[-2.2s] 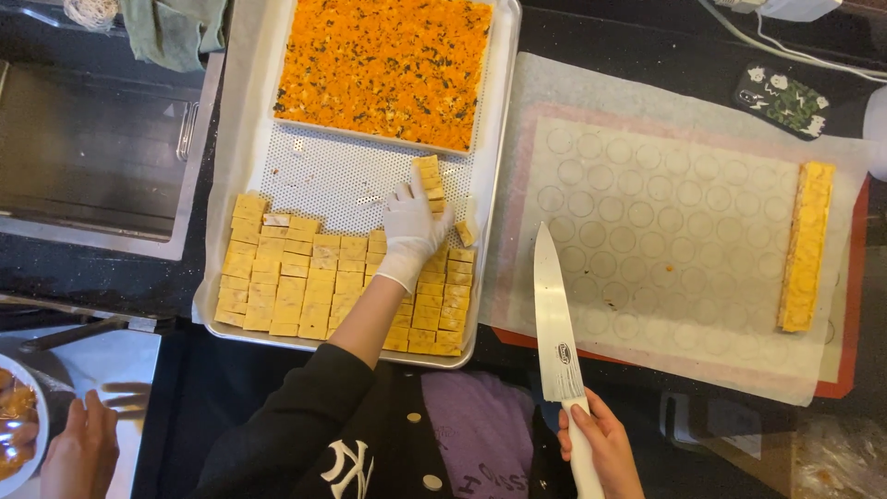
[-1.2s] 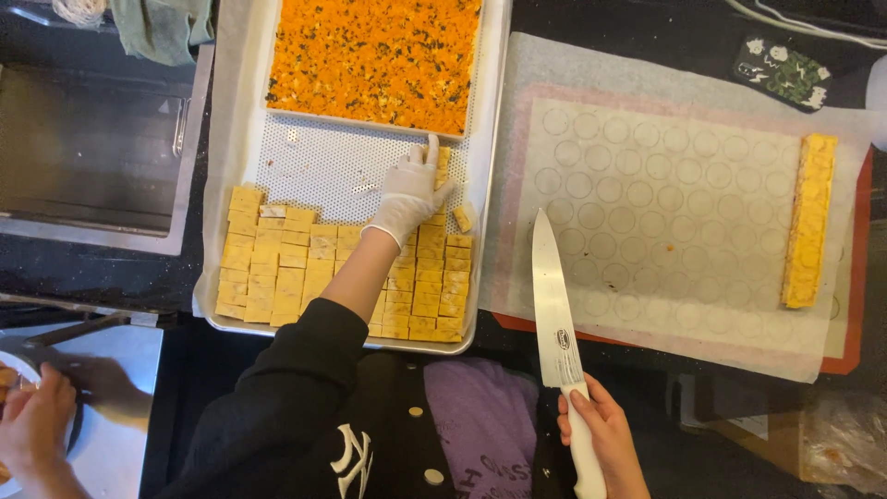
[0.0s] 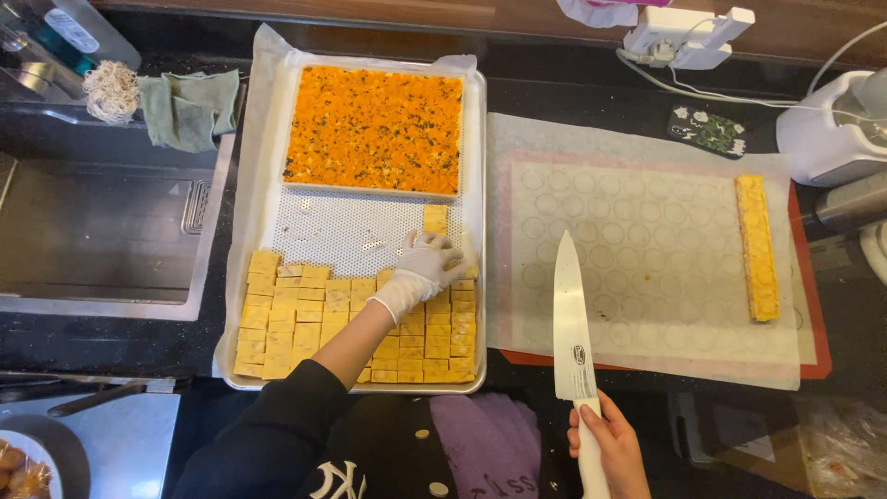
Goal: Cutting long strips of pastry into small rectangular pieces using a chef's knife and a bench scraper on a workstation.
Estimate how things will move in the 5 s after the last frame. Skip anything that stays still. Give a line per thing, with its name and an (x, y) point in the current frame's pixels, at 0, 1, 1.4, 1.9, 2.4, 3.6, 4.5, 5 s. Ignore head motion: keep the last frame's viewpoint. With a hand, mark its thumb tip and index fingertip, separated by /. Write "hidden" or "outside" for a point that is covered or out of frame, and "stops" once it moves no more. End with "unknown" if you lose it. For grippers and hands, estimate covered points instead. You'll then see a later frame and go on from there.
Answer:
white-handled chef's knife: (577, 360) (752, 383) (849, 393) (842, 359) (826, 320) (817, 312) (738, 300) (755, 320)
long yellow pastry strip: (757, 248) (757, 248) (757, 248) (757, 248) (761, 241) (645, 233) (633, 267) (605, 264)
left hand: (470, 270)/(457, 269) (578, 280)/(574, 260) (754, 337)/(753, 286) (794, 323)/(786, 288) (794, 317)/(775, 298) (629, 257)/(609, 239) (622, 289)/(590, 277) (630, 288)/(614, 240)
right hand: (582, 409)/(579, 385) (742, 412)/(740, 394) (839, 423)/(831, 408) (824, 411)/(839, 392) (810, 375)/(825, 348) (815, 364)/(823, 331) (734, 345)/(742, 319) (747, 367)/(762, 342)

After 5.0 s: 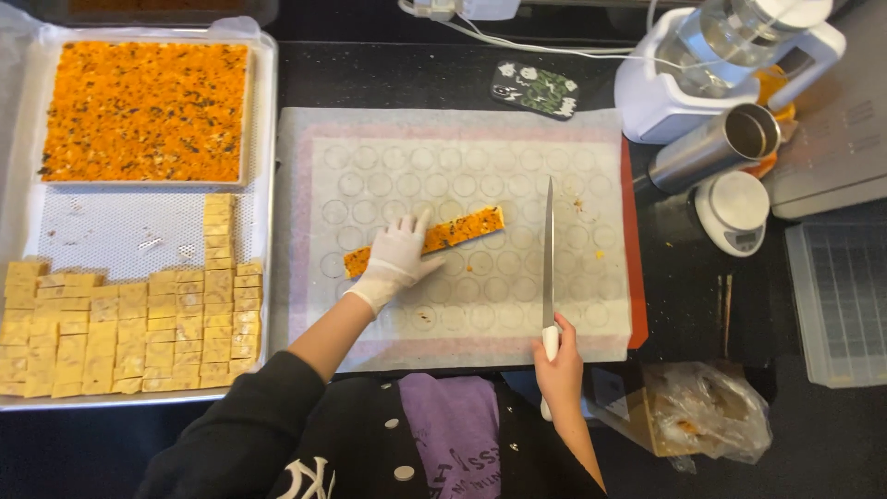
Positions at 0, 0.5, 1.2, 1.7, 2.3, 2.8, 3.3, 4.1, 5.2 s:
white-handled chef's knife: (549, 294) (592, 325) (618, 335) (594, 314) (546, 255) (518, 239) (518, 236) (518, 235) (522, 268)
long yellow pastry strip: (425, 241) (484, 216) (538, 198) (474, 232) (453, 237) (434, 239) stops
left hand: (441, 266)/(426, 216) (508, 225)/(495, 205) (556, 204)/(563, 186) (504, 219)/(491, 222) (500, 259)/(517, 229) (488, 254)/(503, 226) (487, 261)/(498, 232) (493, 273)/(502, 232) (499, 255)/(500, 223)
right hand: (534, 344)/(556, 316) (577, 376)/(595, 351) (604, 381)/(623, 360) (582, 361)/(599, 340) (539, 296)/(552, 263) (515, 282)/(525, 249) (515, 279)/(524, 247) (513, 278)/(523, 244) (523, 321)/(531, 285)

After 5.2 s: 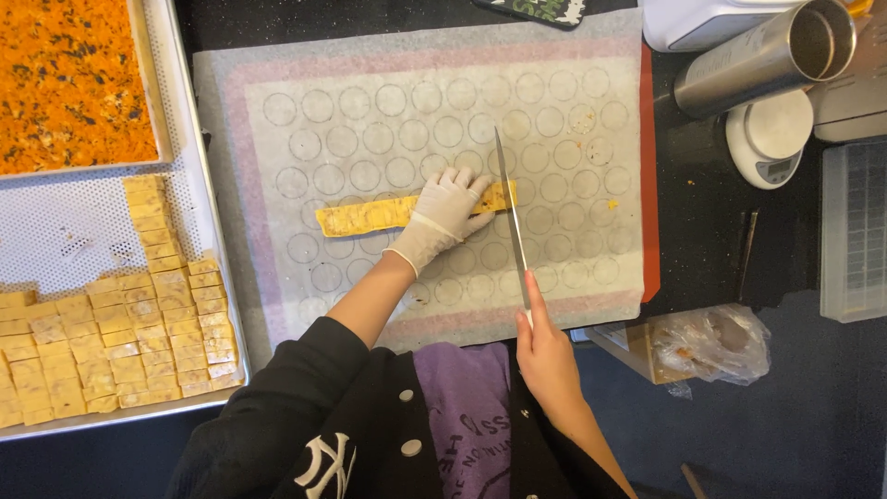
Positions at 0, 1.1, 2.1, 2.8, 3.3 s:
white-handled chef's knife: (520, 252) (513, 231) (495, 195) (494, 185) (488, 182)
left hand: (491, 218)/(489, 179) (477, 221)/(486, 161) (493, 126)/(468, 75) (493, 117)/(483, 73) (487, 112)/(475, 67)
right hand: (523, 318)/(530, 271) (510, 293)/(521, 248) (494, 247)/(505, 206) (491, 241)/(504, 200) (488, 236)/(498, 194)

